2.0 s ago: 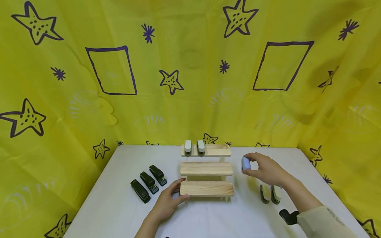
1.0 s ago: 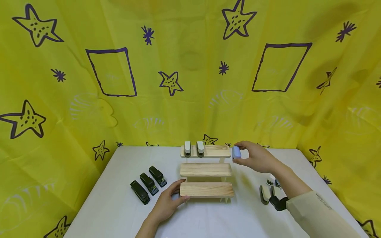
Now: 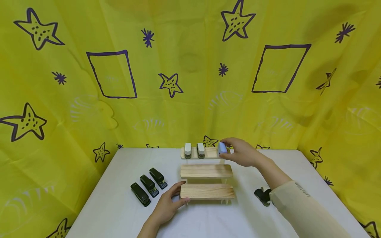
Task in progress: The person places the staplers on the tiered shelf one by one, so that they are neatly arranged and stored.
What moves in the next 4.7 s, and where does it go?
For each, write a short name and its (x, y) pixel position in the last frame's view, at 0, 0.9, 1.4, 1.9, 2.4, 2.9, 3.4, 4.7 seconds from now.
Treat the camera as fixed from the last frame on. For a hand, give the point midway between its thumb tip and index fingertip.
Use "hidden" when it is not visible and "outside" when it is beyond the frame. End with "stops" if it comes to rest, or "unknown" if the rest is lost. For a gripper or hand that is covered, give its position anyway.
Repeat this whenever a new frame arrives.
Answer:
small light blue stapler: (222, 149) (214, 148) stops
right hand: (223, 149) (215, 149) (213, 148) (213, 147) (220, 148) (227, 151) (238, 156) (260, 182)

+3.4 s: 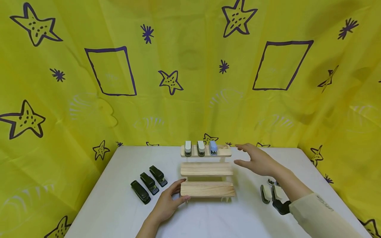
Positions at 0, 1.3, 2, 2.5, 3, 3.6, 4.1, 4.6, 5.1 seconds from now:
white and gray stapler: (266, 194) (266, 194) (266, 194) (265, 193) (265, 193) (265, 193) (263, 191) (259, 187) (255, 180)
right hand: (238, 154) (260, 181) (266, 190) (267, 192) (267, 193) (266, 195) (265, 192) (261, 188) (255, 180)

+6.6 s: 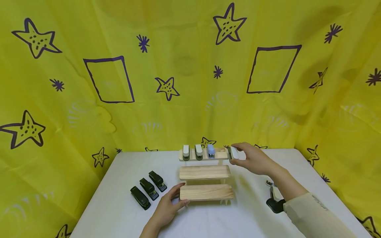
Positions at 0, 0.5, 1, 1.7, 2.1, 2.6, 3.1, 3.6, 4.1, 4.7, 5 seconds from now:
white and gray stapler: (233, 153) (226, 150) (224, 150) (221, 150) stops

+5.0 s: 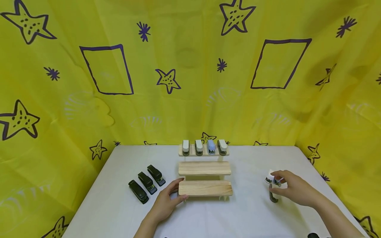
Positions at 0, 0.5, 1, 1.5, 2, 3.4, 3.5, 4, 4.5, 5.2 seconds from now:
white and gray stapler: (274, 193) (274, 193) (275, 192) (275, 193) (275, 193) (270, 189) (269, 189) (264, 185) (255, 181) (240, 174)
right hand: (274, 182) (278, 189) (277, 191) (276, 191) (275, 192) (269, 189) (269, 188) (262, 185) (253, 182) (239, 172)

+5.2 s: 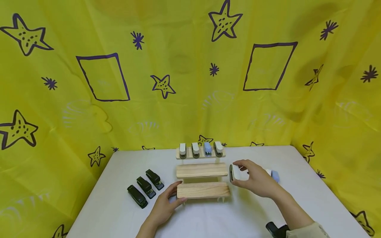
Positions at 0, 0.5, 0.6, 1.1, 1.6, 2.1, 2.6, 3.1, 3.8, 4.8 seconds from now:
white and gray stapler: (235, 173) (224, 171) (222, 171) (213, 171) (204, 171) (197, 170) (192, 171) stops
right hand: (236, 172) (225, 171) (223, 171) (214, 171) (204, 170) (197, 171) (193, 171) stops

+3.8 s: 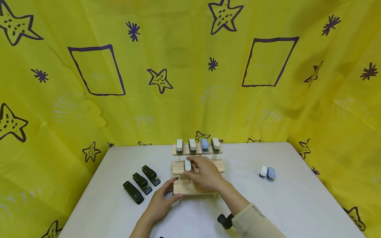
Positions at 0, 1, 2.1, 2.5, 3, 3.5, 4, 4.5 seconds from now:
right hand: (188, 166) (188, 166) (194, 165) (201, 165) (211, 164) (228, 162) (243, 161) (250, 166)

